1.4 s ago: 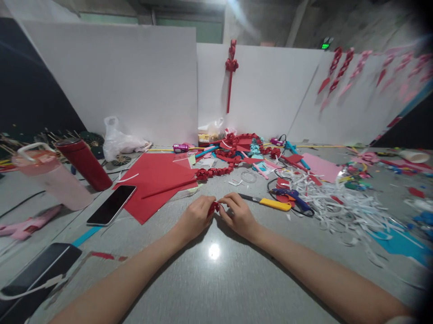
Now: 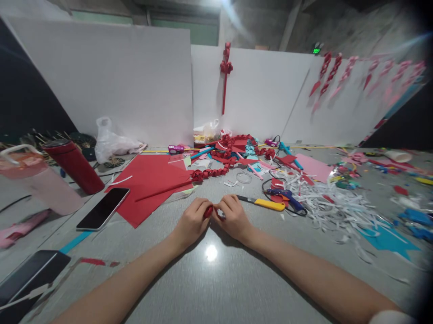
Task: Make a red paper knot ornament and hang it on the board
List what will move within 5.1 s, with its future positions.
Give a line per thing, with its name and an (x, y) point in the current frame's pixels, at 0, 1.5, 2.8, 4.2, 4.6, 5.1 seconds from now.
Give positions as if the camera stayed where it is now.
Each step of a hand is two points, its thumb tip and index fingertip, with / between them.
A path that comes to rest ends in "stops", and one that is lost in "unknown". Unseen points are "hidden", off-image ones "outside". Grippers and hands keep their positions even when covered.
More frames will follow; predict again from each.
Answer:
small red paper knot: (208, 212) (204, 207) (202, 203) (201, 218) stops
left hand: (210, 212)/(215, 208) (207, 206)/(209, 204) (205, 202)/(206, 197) (196, 193)/(206, 216) (196, 195)/(208, 220) (196, 195)/(208, 220)
right hand: (214, 208)/(215, 213) (215, 210)/(213, 210) (216, 212)/(212, 210) (206, 224)/(201, 214) (208, 229)/(200, 227) (207, 230)/(202, 230)

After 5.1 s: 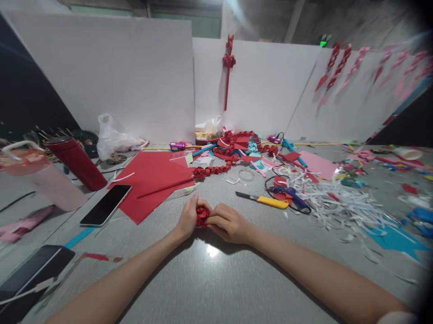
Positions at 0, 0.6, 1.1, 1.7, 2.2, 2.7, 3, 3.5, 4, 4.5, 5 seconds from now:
small red paper knot: (202, 215) (216, 195) (217, 196) (217, 196) (216, 196) (215, 197) stops
left hand: (198, 192)/(210, 217) (208, 199)/(205, 197) (215, 204)/(213, 197) (215, 204)/(213, 199) (213, 203)/(213, 197) (213, 204)/(214, 198) (214, 205)/(216, 200) (215, 206)/(217, 200) (214, 206)/(215, 194) (220, 210)/(219, 200) (216, 204)/(218, 202)
right hand: (209, 227)/(204, 227) (220, 201)/(220, 204) (219, 200)/(219, 202) (219, 204)/(217, 202) (220, 204)/(215, 199) (219, 203)/(214, 198) (218, 203)/(215, 200) (218, 204)/(215, 202) (219, 199)/(218, 200) (222, 197)/(222, 197) (223, 196)/(220, 196)

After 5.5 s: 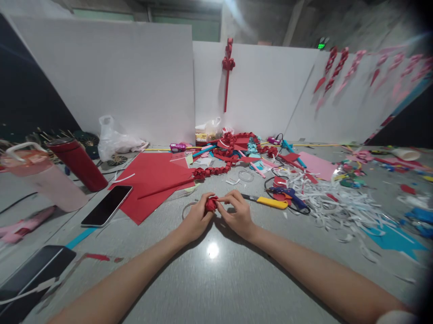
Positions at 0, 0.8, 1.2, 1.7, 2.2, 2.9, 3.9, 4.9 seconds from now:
right hand: (219, 202)/(217, 202) (218, 204)/(216, 205) (216, 207)/(215, 207) (218, 204)/(217, 205) (219, 201)/(219, 203) (217, 205)/(216, 207) (217, 208)/(216, 210) (219, 204)/(218, 206)

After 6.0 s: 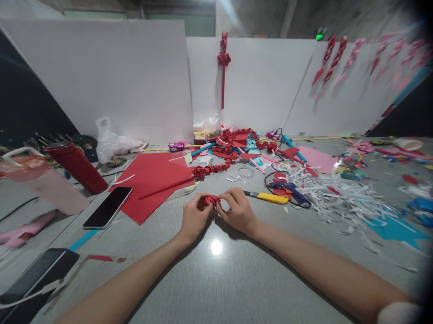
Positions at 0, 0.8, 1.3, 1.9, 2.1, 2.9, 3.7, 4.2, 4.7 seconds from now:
left hand: (213, 202)/(214, 199) (208, 194)/(208, 191) (209, 197)/(213, 191) (209, 197)/(212, 192) (209, 197)/(213, 192) (206, 195)/(212, 193) (211, 200)/(211, 193) (214, 203)/(215, 196) (218, 206)/(221, 206)
right hand: (219, 202)/(217, 201) (217, 203)/(213, 197) (217, 204)/(213, 200) (216, 209)/(211, 206) (216, 209)/(211, 206) (217, 205)/(214, 202) (215, 212)/(212, 201) (219, 206)/(211, 197) (219, 204)/(211, 196)

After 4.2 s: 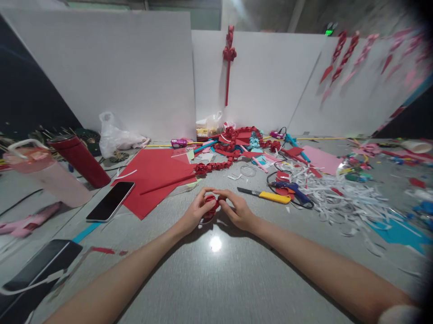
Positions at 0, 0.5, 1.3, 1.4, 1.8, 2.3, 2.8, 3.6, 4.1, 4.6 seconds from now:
small red paper knot: (211, 205) (212, 206) (212, 202) (212, 199) (213, 196) (214, 197) (215, 198) stops
left hand: (216, 200)/(216, 193) (220, 204)/(222, 203) (208, 192)/(214, 195) (208, 192)/(213, 192) (211, 192)/(212, 191) (211, 192)/(213, 191) (212, 193)/(214, 192) (214, 194)/(215, 193) (217, 198)/(217, 195) (217, 198)/(217, 195)
right hand: (220, 203)/(213, 194) (221, 201)/(213, 193) (219, 200)/(216, 197) (220, 199)/(217, 194) (221, 196)/(218, 191) (221, 198)/(216, 192) (221, 197)/(217, 192) (224, 196)/(220, 190) stops

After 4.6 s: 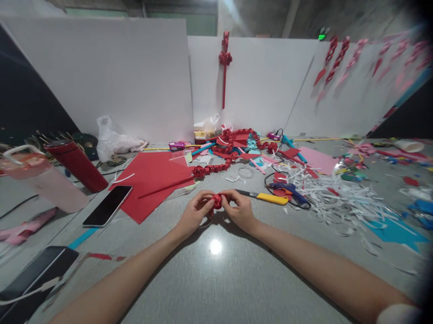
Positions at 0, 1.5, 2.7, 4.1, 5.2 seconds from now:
small red paper knot: (216, 201) (213, 199) (204, 203) (206, 209) (205, 214)
left hand: (215, 200)/(215, 197) (213, 201)/(216, 190) (218, 204)/(212, 196) (222, 217)/(213, 218) (211, 196)/(211, 216)
right hand: (222, 198)/(219, 197) (218, 201)/(216, 193) (220, 202)/(214, 202) (216, 215)/(213, 213) (212, 220)/(210, 217)

